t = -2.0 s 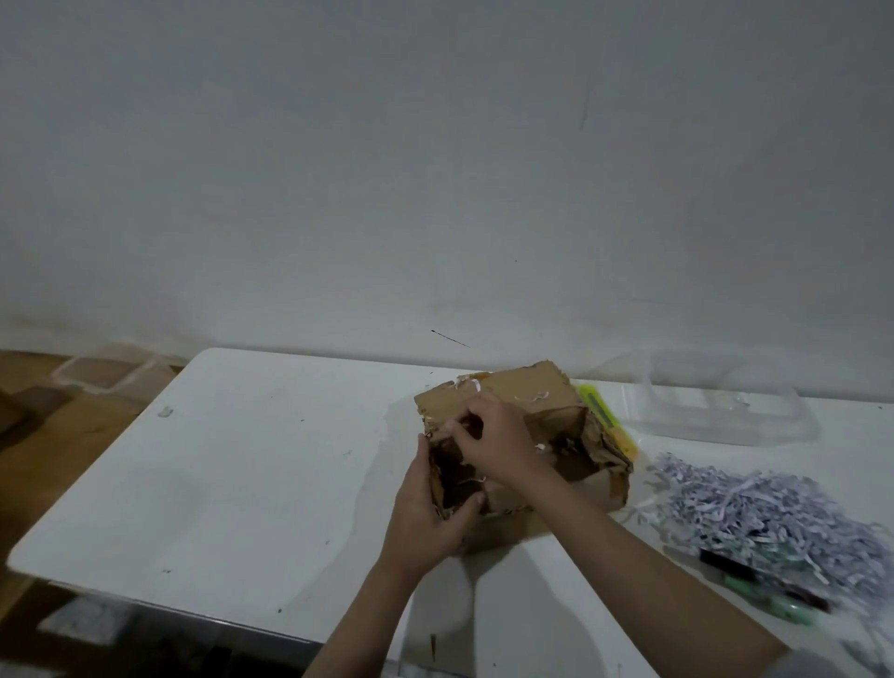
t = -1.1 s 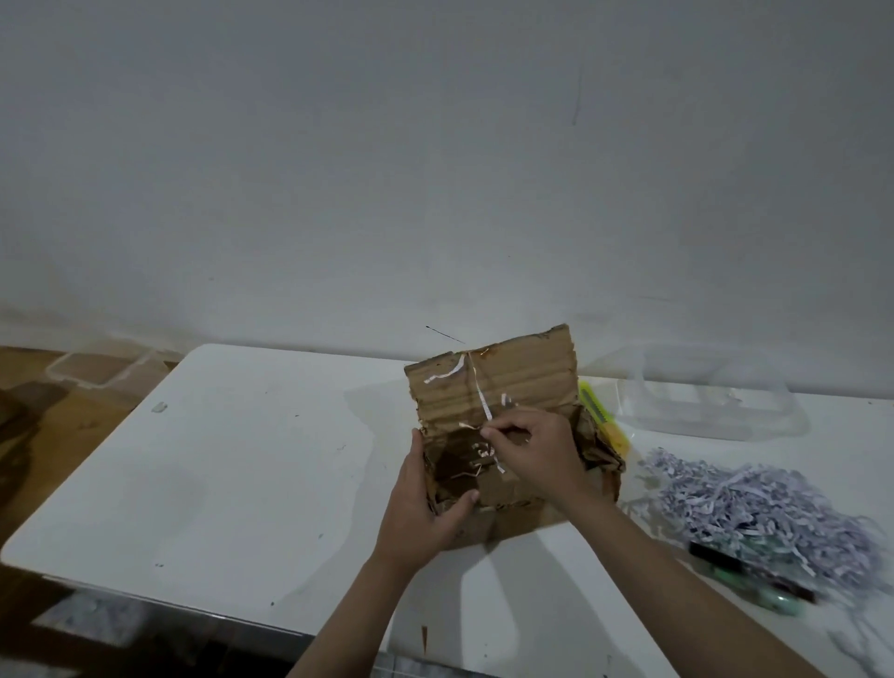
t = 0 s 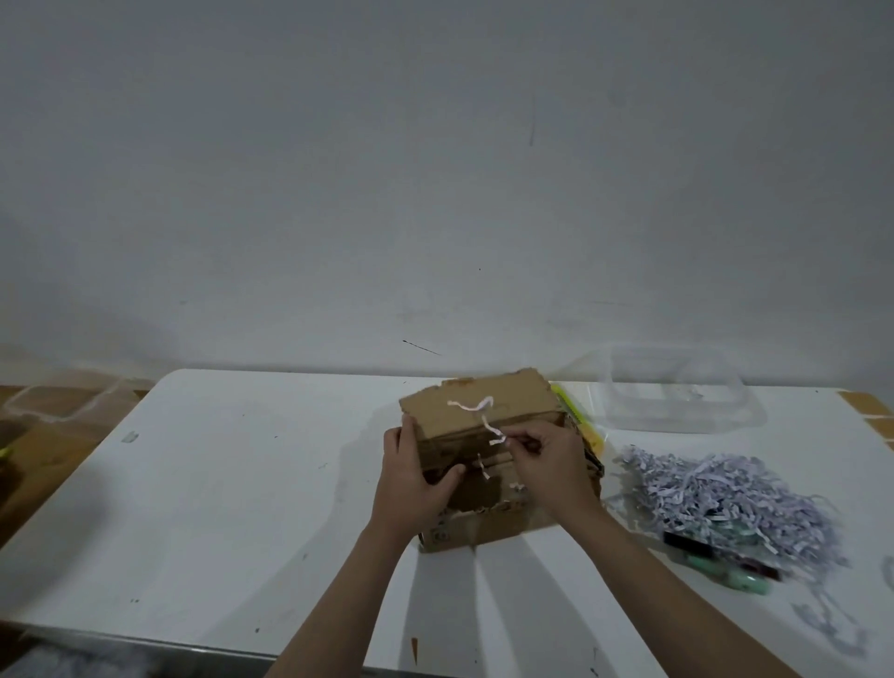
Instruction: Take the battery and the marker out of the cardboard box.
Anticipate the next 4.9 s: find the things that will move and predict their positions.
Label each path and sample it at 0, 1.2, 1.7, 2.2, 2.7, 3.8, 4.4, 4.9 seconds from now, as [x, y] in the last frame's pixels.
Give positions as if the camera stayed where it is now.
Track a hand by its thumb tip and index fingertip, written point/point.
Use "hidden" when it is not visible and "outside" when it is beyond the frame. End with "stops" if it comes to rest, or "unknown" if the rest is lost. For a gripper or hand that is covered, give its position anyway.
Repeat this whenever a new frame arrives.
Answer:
brown cardboard box: [496, 459] [495, 454] [481, 479] [465, 464] [468, 463] [466, 456] [466, 458] [474, 461]
few white paper strands: [487, 424] [486, 472] [522, 456] [510, 475] [509, 471] [491, 488] [521, 456] [722, 476]
left hand: [463, 463]/[409, 404] [432, 454]/[409, 411] [460, 512]/[440, 451] [483, 534]/[449, 458] [483, 531]/[446, 460] [475, 536]/[447, 450] [480, 534]/[450, 457] [480, 536]/[455, 446]
right hand: [510, 441]/[500, 427] [505, 461]/[492, 456] [548, 450]/[537, 430] [528, 444]/[531, 423] [528, 463]/[524, 443] [477, 510]/[490, 475] [507, 456]/[506, 449] [715, 484]/[712, 465]

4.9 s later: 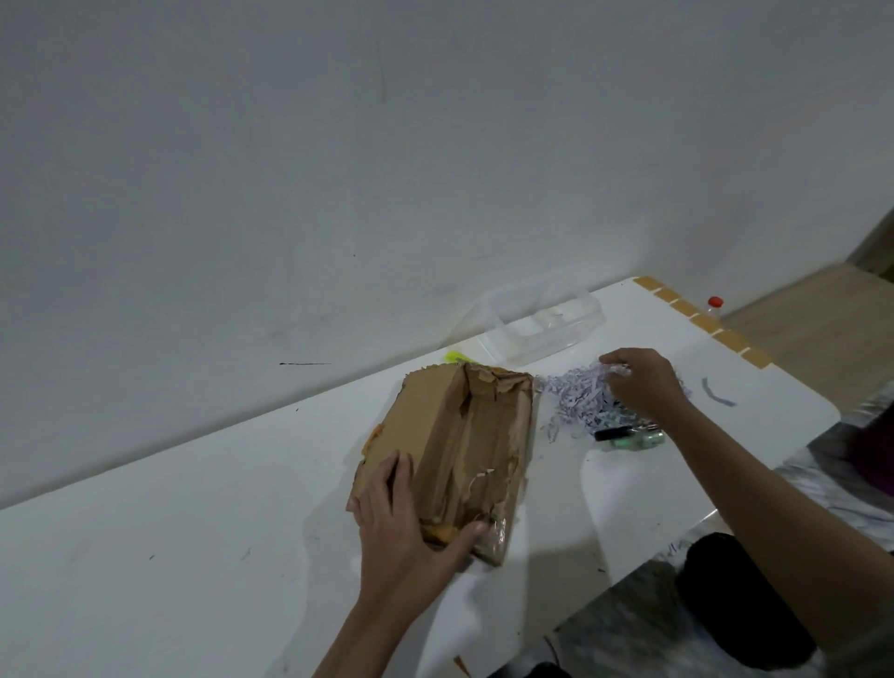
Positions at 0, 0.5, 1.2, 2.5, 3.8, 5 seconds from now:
pile of shredded paper: [598, 397] [598, 397] [598, 397] [598, 397] [627, 381] [629, 383]
black marker with green pack: [626, 435] [626, 435] [626, 435] [626, 435] [626, 435] [649, 436]
left hand: [482, 522]/[407, 450] [480, 525]/[409, 450] [482, 526]/[403, 453] [482, 522]/[413, 451] [632, 395]/[617, 366] [615, 427]/[590, 407]
right hand: [613, 379]/[604, 365] [580, 366]/[577, 359] [462, 499]/[483, 466] [579, 389]/[576, 380] [658, 378]/[643, 364] [661, 432]/[658, 418]

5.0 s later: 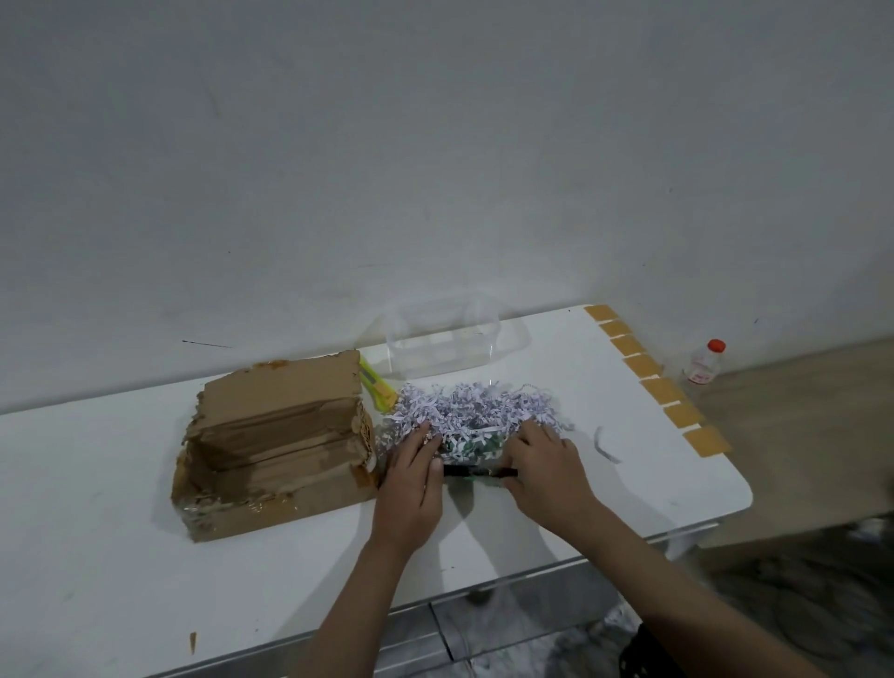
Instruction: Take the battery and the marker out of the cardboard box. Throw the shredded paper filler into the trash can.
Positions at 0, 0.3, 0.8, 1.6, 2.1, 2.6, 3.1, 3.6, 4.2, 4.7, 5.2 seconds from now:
black marker with green pack: [479, 472] [525, 445] [575, 367] [557, 381] stops
green battery pack: [482, 447] [482, 447] [482, 447] [475, 441] [483, 442] [484, 460] [492, 461] [553, 422] [561, 360] [560, 367] [560, 367]
left hand: [437, 455]/[441, 431] [436, 455]/[440, 433] [443, 454]/[442, 431] [445, 451]/[443, 427] [444, 451]/[442, 428] [442, 453]/[441, 430] [441, 451]/[441, 431] [440, 455]/[441, 438] [447, 454]/[443, 430] [447, 457]/[434, 424] [452, 480]/[441, 444]
right hand: [505, 472]/[509, 457] [555, 454]/[560, 444] [588, 377]/[592, 392] [500, 444]/[490, 441] [488, 443]/[483, 422] [516, 461]/[509, 459] [501, 461]/[513, 457] [553, 430]/[561, 408] [564, 362]/[582, 349] [591, 413]/[608, 402] [536, 423]/[546, 411]

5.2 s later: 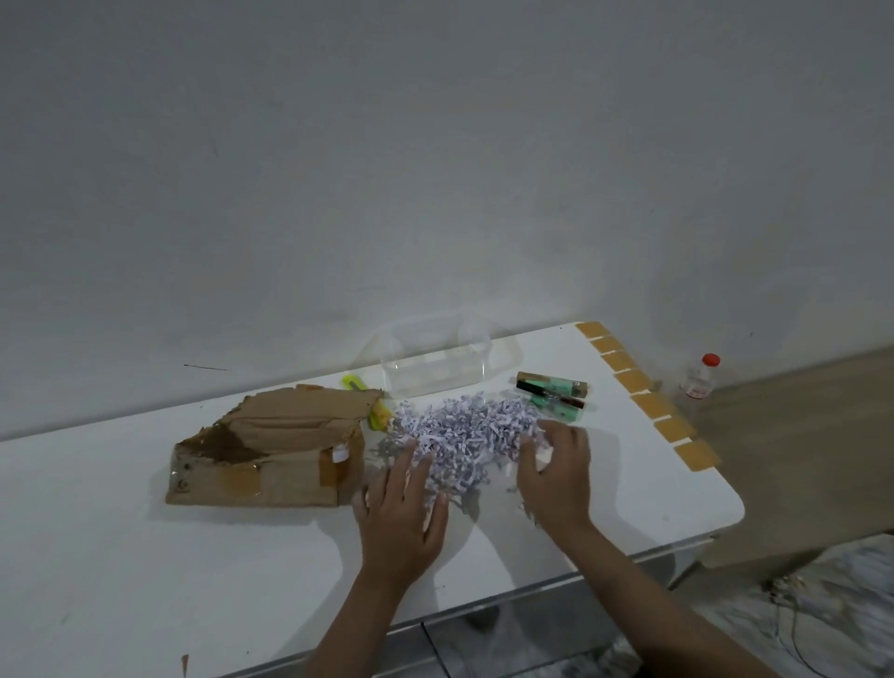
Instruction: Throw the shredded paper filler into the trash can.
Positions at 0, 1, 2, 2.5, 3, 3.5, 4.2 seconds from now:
pile of shredded paper: [464, 436] [454, 455] [472, 447] [484, 425] [696, 524] outside outside
left hand: [443, 496]/[432, 461] [407, 467]/[383, 448] [455, 427]/[455, 412] [464, 422]/[474, 408] [673, 504]/[689, 493] [807, 668]/outside [809, 669]/[789, 677]
right hand: [525, 439]/[536, 426] [413, 436]/[414, 436] [483, 424]/[473, 408] [506, 421]/[492, 400] [728, 546]/[728, 519] outside outside

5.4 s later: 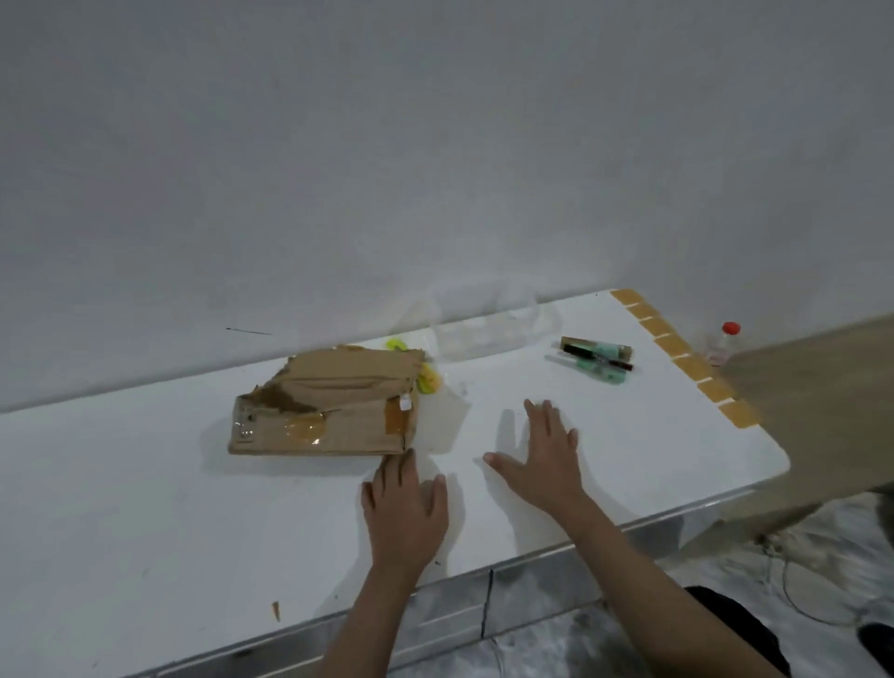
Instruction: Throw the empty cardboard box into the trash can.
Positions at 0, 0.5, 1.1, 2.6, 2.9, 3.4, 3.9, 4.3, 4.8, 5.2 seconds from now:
left hand: [437, 477]/[413, 456] [431, 468]/[408, 449] [545, 464]/[509, 443] [682, 515]/[640, 477] [813, 544]/[798, 550] [788, 486]/[786, 478] [714, 413]/[710, 402] [396, 342]/[387, 335] [270, 399]/[244, 387] [265, 400]/[238, 384]
right hand: [487, 450]/[532, 400] [454, 421]/[448, 391] [566, 457]/[565, 420] [768, 550]/[796, 603] outside [884, 580]/[857, 586] [814, 432]/[799, 426] [494, 377]/[490, 370] [382, 360]/[396, 345] [400, 349]/[404, 351]

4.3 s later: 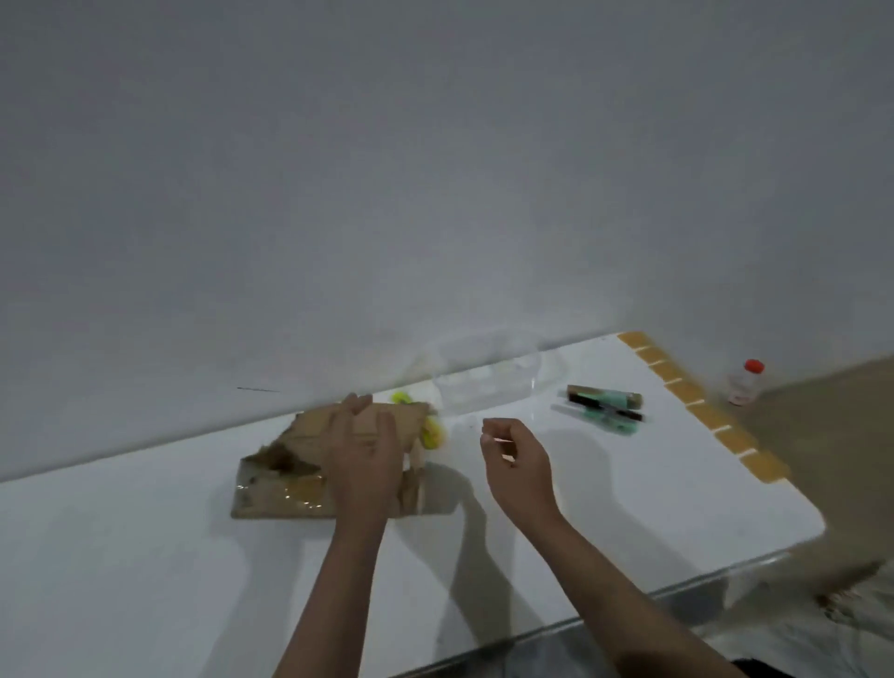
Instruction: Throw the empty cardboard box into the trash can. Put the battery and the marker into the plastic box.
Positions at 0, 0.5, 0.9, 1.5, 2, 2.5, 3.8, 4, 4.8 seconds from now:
brown cardboard box: [324, 464] [361, 457] [361, 464] [456, 452] outside outside hidden hidden hidden
black marker with green pack: [605, 411] [605, 411] [605, 411] [605, 411] [605, 411] [605, 411] [605, 411] [586, 403] [578, 362]
green battery pack: [605, 397] [605, 397] [605, 397] [605, 397] [605, 397] [605, 397] [605, 397] [585, 394] [580, 355]
left hand: [383, 405]/[375, 397] [266, 460]/[243, 447] [261, 463]/[237, 445] [359, 440]/[356, 421] [893, 590]/[871, 549] outside [452, 392]/[429, 370] [460, 385]/[435, 363] [458, 379]/[438, 364]
right hand: [486, 435]/[482, 427] [377, 417]/[391, 401] [393, 407]/[398, 408] [501, 438]/[516, 415] outside outside [587, 417]/[590, 368] [583, 419]/[577, 380] [569, 371]/[575, 342]

